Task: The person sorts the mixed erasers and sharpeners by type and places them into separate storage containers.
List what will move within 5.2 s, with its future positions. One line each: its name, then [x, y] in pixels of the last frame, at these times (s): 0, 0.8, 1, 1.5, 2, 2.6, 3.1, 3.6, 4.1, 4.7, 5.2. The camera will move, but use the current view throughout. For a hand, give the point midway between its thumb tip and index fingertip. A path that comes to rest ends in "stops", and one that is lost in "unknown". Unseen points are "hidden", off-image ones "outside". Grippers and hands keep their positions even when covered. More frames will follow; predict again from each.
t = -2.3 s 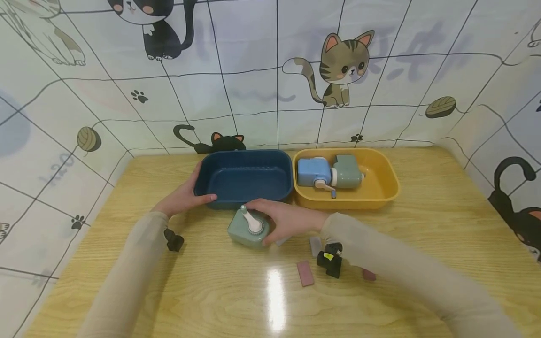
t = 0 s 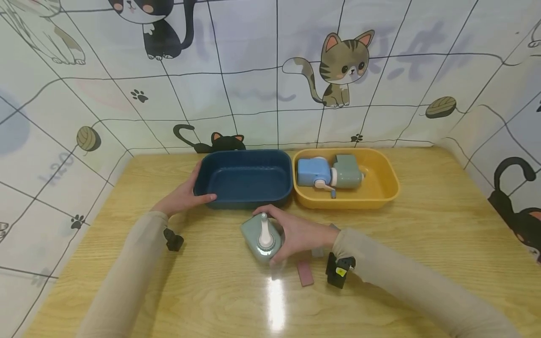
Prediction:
gray-green pump-bottle-shaped sharpener: [261, 238] [277, 226] [285, 223] [311, 210] [344, 197] [371, 184] [380, 177] [381, 177] [377, 179] [374, 183] [375, 184]
right hand: [264, 239] [279, 227] [287, 223] [313, 211] [345, 197] [373, 183] [384, 174] stops

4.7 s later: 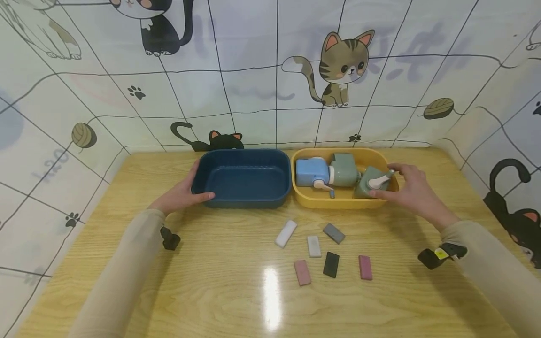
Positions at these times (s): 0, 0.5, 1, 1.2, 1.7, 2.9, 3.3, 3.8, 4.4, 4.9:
dark gray eraser: [334, 233] [334, 233] [334, 233] [334, 233] [334, 233] [334, 233] [334, 234] [332, 235] [327, 236] [322, 234]
right hand: [383, 179] [381, 177] [380, 180] [377, 182] [366, 203] [339, 233] [336, 235] [333, 236] [327, 238] [324, 236]

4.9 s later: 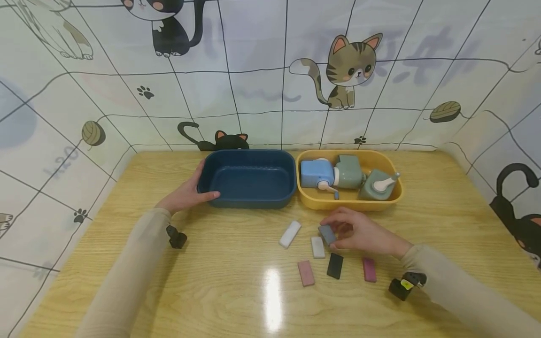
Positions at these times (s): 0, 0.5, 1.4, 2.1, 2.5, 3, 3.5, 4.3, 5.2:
dark gray eraser: [327, 235] [325, 233] [325, 225] [324, 212] [321, 209] [313, 206] [298, 204] [283, 200] [275, 187]
right hand: [328, 237] [326, 235] [326, 227] [325, 213] [323, 211] [313, 207] [300, 205] [283, 202] [275, 186]

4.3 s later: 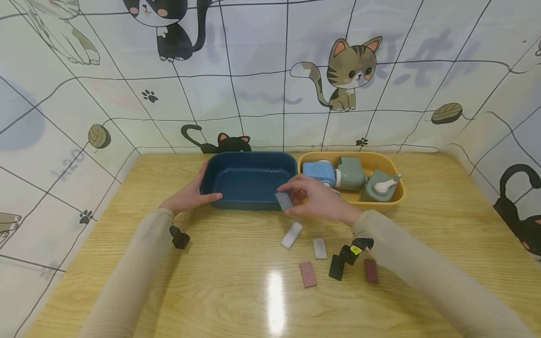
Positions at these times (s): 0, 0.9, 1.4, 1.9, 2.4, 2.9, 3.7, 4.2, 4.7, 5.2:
dark gray eraser: [284, 201] [276, 188] [274, 185] [275, 182] [274, 184] [274, 189] stops
right hand: [284, 203] [277, 187] [275, 185] [276, 181] [275, 180] [274, 180] [281, 186] [287, 194] [295, 202] [303, 219]

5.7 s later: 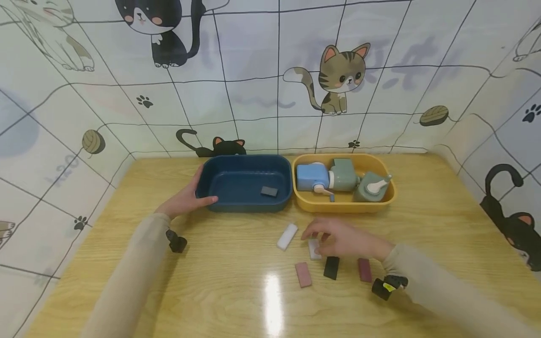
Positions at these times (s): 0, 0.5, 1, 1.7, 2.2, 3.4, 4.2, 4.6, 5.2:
short off-white eraser: [314, 249] [314, 249] [314, 248] [312, 247] [309, 239] [296, 214] [286, 191] [282, 181] [275, 168]
right hand: [314, 245] [313, 242] [316, 248] [312, 252] [311, 242] [297, 217] [286, 195] [282, 182] [276, 168]

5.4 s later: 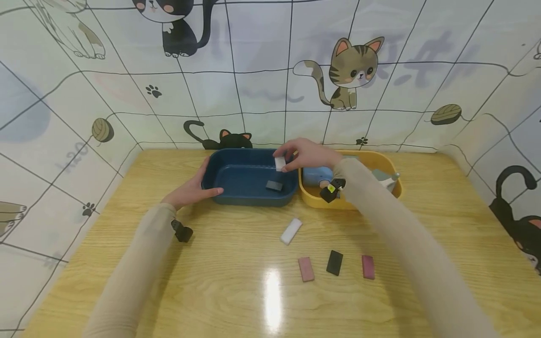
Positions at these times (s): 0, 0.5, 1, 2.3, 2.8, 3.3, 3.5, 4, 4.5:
short off-white eraser: [280, 163] [277, 162] [271, 164] [257, 184] stops
right hand: [281, 164] [279, 163] [273, 164] [274, 185] [275, 195] [286, 212] [291, 218] [299, 232] [302, 251]

